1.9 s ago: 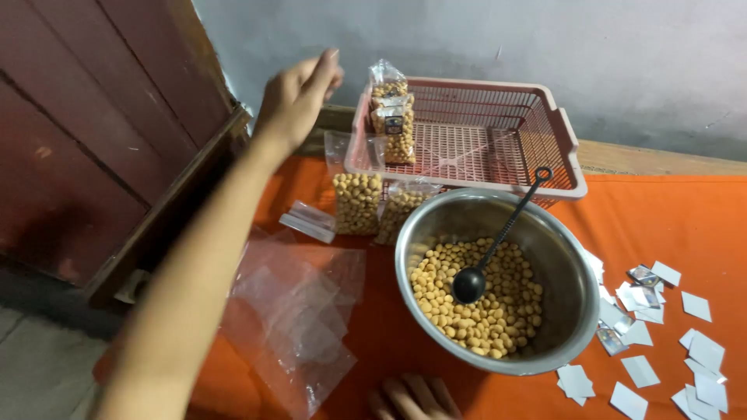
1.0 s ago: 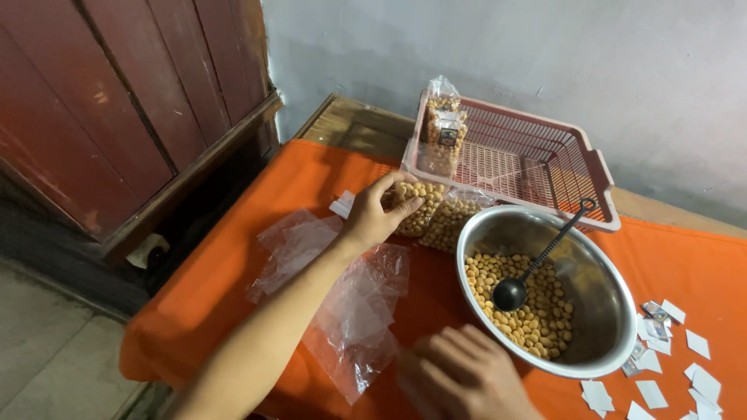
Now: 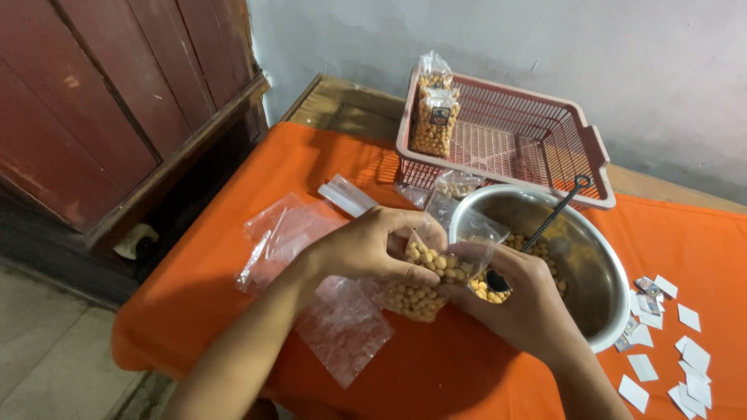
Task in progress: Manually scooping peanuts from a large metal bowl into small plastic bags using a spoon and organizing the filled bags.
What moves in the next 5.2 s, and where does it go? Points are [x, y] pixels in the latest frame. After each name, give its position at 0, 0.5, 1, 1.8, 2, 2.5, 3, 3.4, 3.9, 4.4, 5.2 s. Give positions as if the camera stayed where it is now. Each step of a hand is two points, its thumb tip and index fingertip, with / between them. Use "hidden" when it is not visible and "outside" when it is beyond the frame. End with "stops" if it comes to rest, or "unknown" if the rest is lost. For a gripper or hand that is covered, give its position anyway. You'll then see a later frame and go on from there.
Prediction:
clear bag of peanuts: [427, 278] [432, 302] [433, 302] [430, 303] [429, 302] [423, 302] [427, 303] [430, 303] [426, 305] [432, 307] [435, 305]
left hand: [435, 282]/[440, 253] [445, 319]/[465, 268] [453, 302]/[465, 283] [447, 269]/[456, 261] [447, 268]/[455, 259] [448, 268]/[452, 266] [451, 283]/[458, 258] [448, 289]/[458, 260] [444, 279]/[458, 259] [434, 275]/[435, 272] [438, 297]/[455, 276]
right hand: [442, 292]/[448, 255] [467, 278]/[475, 273] [489, 262]/[480, 252] [465, 279]/[466, 269] [470, 277]/[474, 266] [457, 298]/[436, 296] [469, 287]/[448, 286] [478, 277]/[467, 281] [454, 288]/[452, 275] [458, 281]/[462, 279] [465, 281]/[462, 272]

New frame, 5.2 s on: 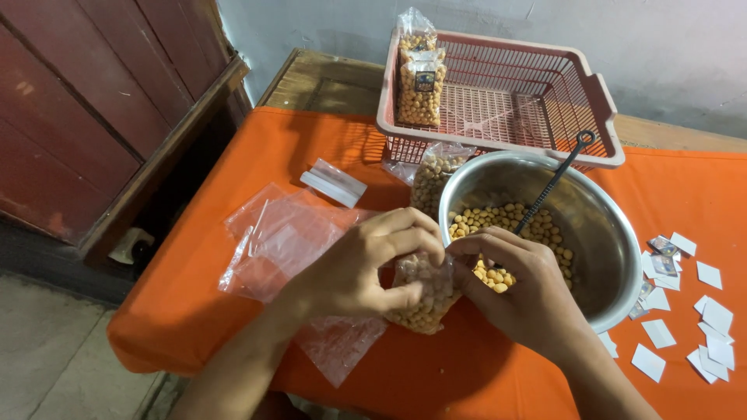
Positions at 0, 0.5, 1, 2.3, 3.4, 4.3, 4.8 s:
clear bag of peanuts: [423, 295] [419, 295] [411, 299] [432, 290] [414, 287] [407, 292] [404, 298]
small dark label sticker: hidden hidden hidden outside hidden [422, 304] [420, 313]
left hand: [423, 288]/[439, 265] [435, 267]/[438, 253] [421, 278]/[433, 265] [422, 285]/[435, 256] [416, 286]/[424, 276] [415, 299]/[427, 292] [418, 305]/[425, 299]
right hand: [453, 267]/[449, 257] [439, 270]/[443, 264] [429, 288]/[427, 284] outside outside [437, 306]/[437, 307] [438, 305]/[454, 299]

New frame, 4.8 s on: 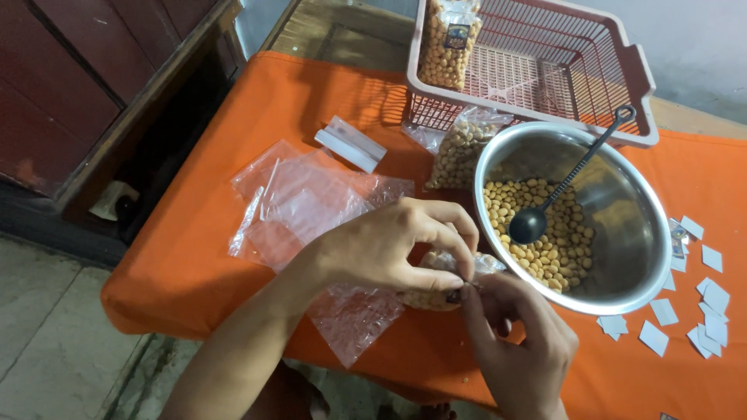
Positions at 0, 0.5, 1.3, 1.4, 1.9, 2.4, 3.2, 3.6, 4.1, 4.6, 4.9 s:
clear bag of peanuts: [444, 280] [465, 278] [458, 279] [458, 277] [458, 278] [456, 280] [446, 222] [521, 30] [462, 66] [454, 63] [454, 63]
small dark label sticker: [456, 295] [469, 292] [468, 289] [467, 287] [467, 287] [458, 287] [451, 210] outside [463, 52] stops
left hand: [459, 288]/[467, 282] [470, 286]/[477, 272] [455, 302]/[490, 258] [453, 300]/[491, 257] [455, 304]/[488, 258] [450, 306]/[485, 263] [451, 231]/[476, 185] [524, 33]/outside [466, 73]/[473, 40] [464, 130]/[454, 123] [450, 134]/[467, 142]
right hand: [472, 286]/[491, 282] [464, 298]/[469, 291] [457, 325]/[462, 308] [465, 316]/[465, 295] [478, 318]/[483, 297] [459, 318]/[459, 287] [469, 331]/[486, 295] [467, 335]/[477, 312] [466, 339]/[479, 319] [466, 339]/[475, 320] [465, 340]/[472, 318]

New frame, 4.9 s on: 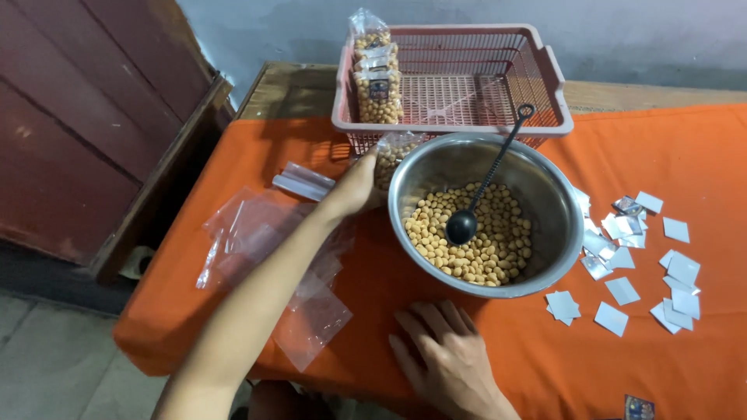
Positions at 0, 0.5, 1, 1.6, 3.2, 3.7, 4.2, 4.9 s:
clear bag of peanuts: [391, 163] [349, 161] [351, 229] [398, 318] [420, 316] [424, 307] [421, 300] [418, 309]
left hand: [371, 157]/[394, 161] [368, 196]/[345, 141] [368, 273]/[367, 199] [423, 350]/[434, 288] [417, 354]/[439, 306] [421, 345]/[436, 292] [421, 336]/[438, 285] [404, 305]/[432, 287]
right hand: [393, 334]/[398, 314] [389, 336]/[394, 316] [373, 297]/[386, 249] [376, 304]/[382, 298] [460, 256]/[464, 238] unknown

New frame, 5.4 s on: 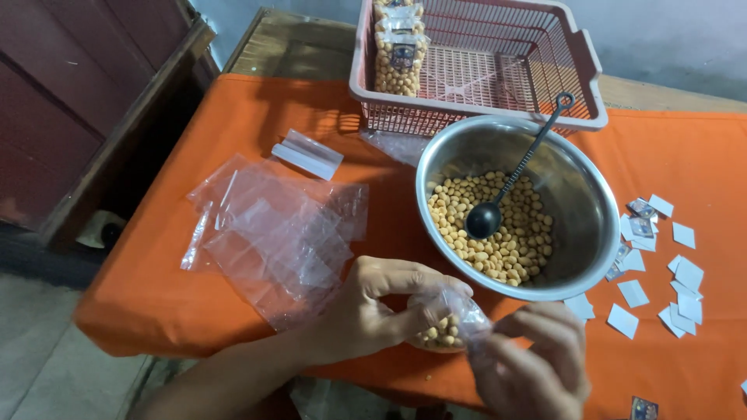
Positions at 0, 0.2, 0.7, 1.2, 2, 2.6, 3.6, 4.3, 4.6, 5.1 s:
clear bag of peanuts: [446, 324] [440, 320] [448, 318] [436, 320] [463, 331] [464, 335] [461, 348] [451, 329] [462, 331] [457, 337]
left hand: [448, 305]/[462, 297] [448, 308]/[463, 289] [452, 303]/[466, 283] [457, 340]/[468, 287] [466, 345]/[470, 338] [459, 359]/[476, 355] [459, 341]/[470, 331] [449, 341]/[460, 327] [447, 340]/[451, 337] [444, 350]/[452, 348]
right hand: [473, 332]/[484, 335] [447, 326]/[446, 331] [456, 333]/[441, 324] [456, 321]/[463, 308] [467, 320]/[469, 311] [474, 330]/[467, 313] [461, 359]/[471, 340] [460, 358]/[462, 352] [463, 375]/[457, 362] outside

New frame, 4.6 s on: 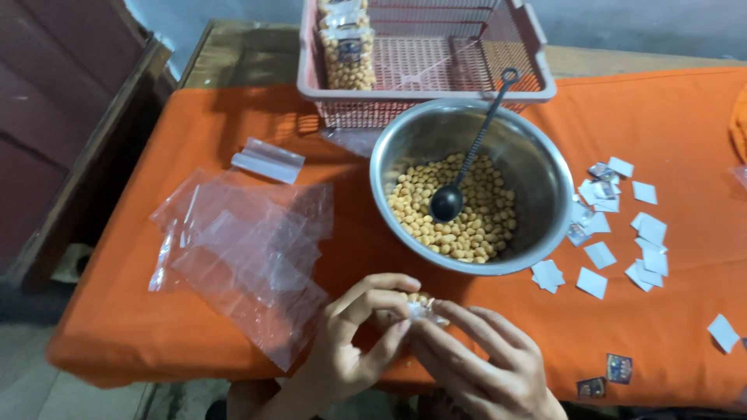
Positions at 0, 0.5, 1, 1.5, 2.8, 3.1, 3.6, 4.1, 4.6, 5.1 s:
clear bag of peanuts: [418, 310] [415, 318] [420, 313] [412, 299] [392, 308] [387, 310] [390, 311] [406, 309] [404, 306] [405, 313]
small dark label sticker: hidden hidden outside hidden [399, 335] [396, 335] [393, 331] [409, 326] [415, 321] [411, 327]
left hand: [404, 322]/[408, 318] [403, 332]/[412, 329] [409, 332]/[417, 330] [406, 313]/[411, 302] [393, 324]/[395, 311] [390, 328]/[394, 309] [385, 332]/[390, 307] [390, 327]/[394, 306] [392, 336]/[404, 327] [390, 339]/[386, 301]
right hand: [422, 353]/[415, 341] [728, 355]/[713, 346] outside unknown

